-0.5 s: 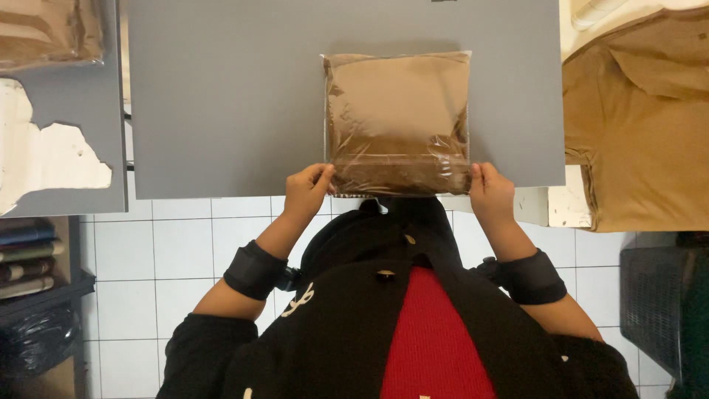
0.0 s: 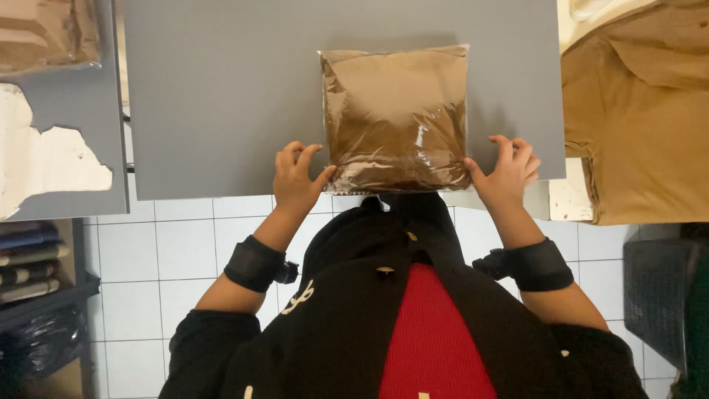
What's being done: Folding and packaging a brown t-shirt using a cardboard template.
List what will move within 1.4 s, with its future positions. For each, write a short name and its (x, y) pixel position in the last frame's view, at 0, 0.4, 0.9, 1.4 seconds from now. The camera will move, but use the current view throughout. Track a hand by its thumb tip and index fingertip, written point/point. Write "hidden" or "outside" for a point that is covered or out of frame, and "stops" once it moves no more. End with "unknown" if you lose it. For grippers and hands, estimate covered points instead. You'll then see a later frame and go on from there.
folded brown t-shirt in clear plastic bag: (395, 120) (400, 122) (406, 117) (409, 135)
left hand: (333, 170)/(319, 149) (337, 182)/(343, 157) (341, 172)/(349, 151) (366, 178)/(364, 151)
right hand: (466, 163)/(493, 140) (463, 164)/(474, 138) (400, 188)/(387, 156) (421, 174)/(405, 154)

